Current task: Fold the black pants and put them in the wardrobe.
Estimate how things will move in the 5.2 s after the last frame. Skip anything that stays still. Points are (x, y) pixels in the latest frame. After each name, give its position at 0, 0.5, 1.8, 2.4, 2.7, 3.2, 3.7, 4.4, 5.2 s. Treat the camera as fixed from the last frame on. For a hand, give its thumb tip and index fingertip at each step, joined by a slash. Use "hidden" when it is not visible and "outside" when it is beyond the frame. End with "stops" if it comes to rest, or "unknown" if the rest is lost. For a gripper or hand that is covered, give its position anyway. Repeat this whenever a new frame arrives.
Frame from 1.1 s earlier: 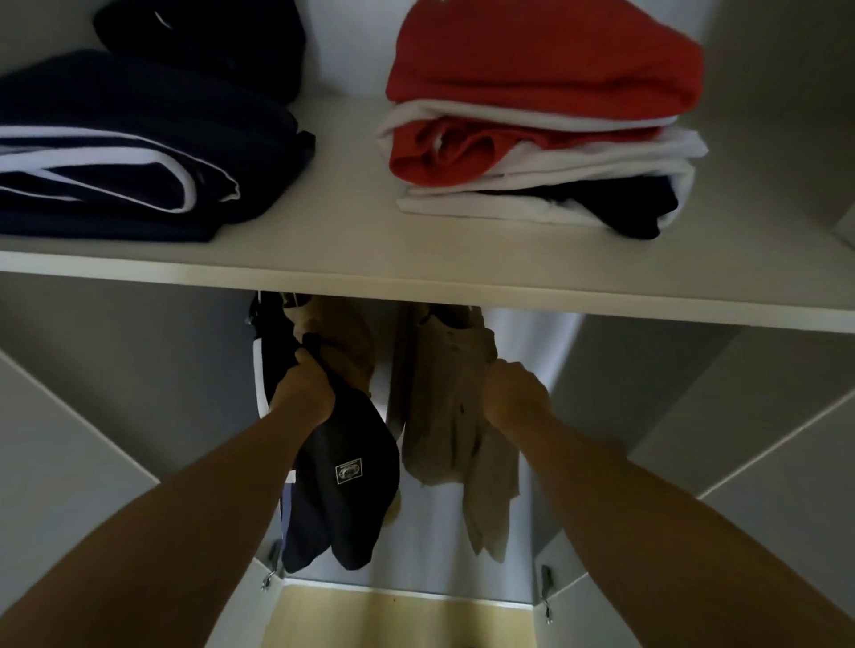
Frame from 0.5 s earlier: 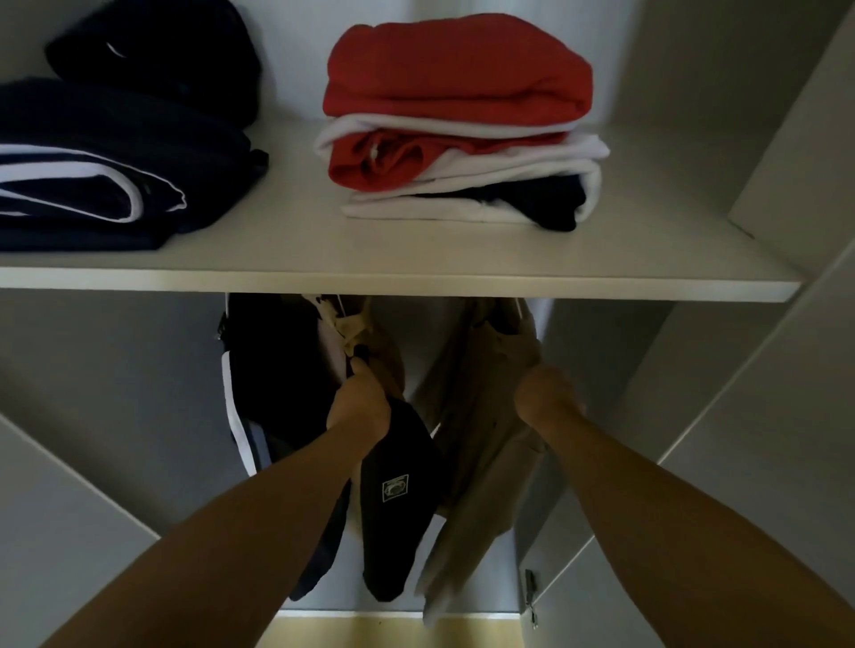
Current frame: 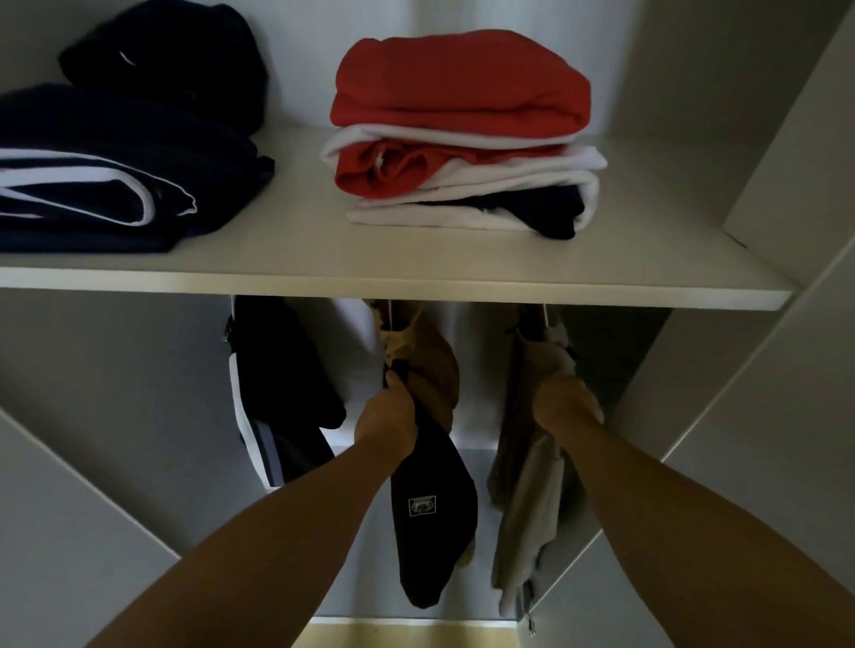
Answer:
black and tan jacket: (427, 454) (397, 452) (331, 580) stops
gray-beige long-sleeved shirt: (532, 441) (517, 435) outside stops
white wardrobe door: (60, 534) (60, 534) (60, 534) outside outside outside outside (73, 439) (73, 439)
white wardrobe door: (782, 441) (782, 441) (782, 441) (782, 441) (782, 441) (782, 441) (782, 441) (782, 441) outside
left hand: (398, 413)/(387, 381) (382, 404)/(364, 374) outside unknown
right hand: (543, 392)/(555, 385) (544, 399)/(552, 390) outside/(63, 567) unknown

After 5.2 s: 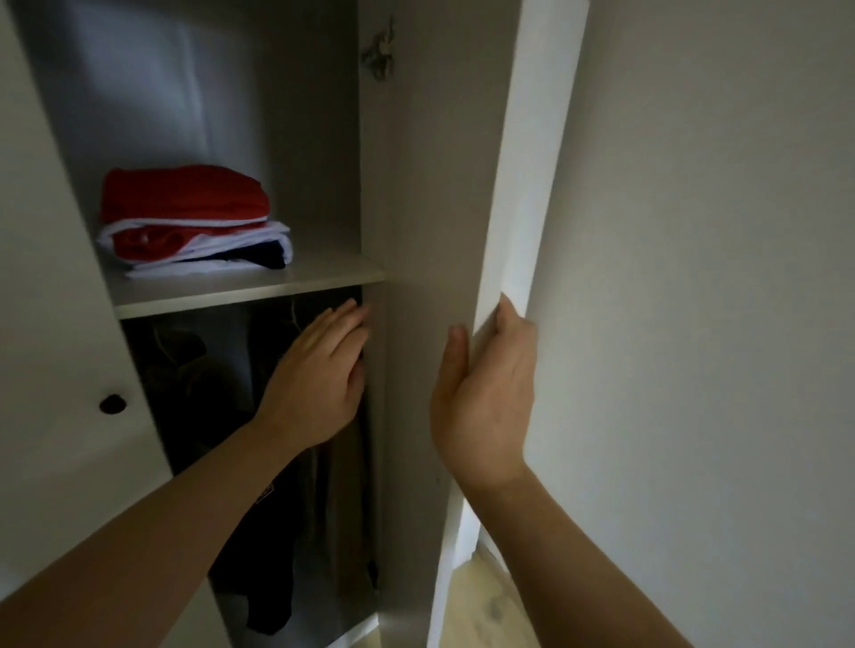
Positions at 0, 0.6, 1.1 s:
white wardrobe door: (448, 307) (317, 284) (315, 252)
left hand: (365, 360)/(375, 321) (117, 361)/(100, 308) (74, 323)/(69, 250)
right hand: (463, 319)/(484, 296) (140, 336)/(180, 264) (167, 294)/(126, 233)

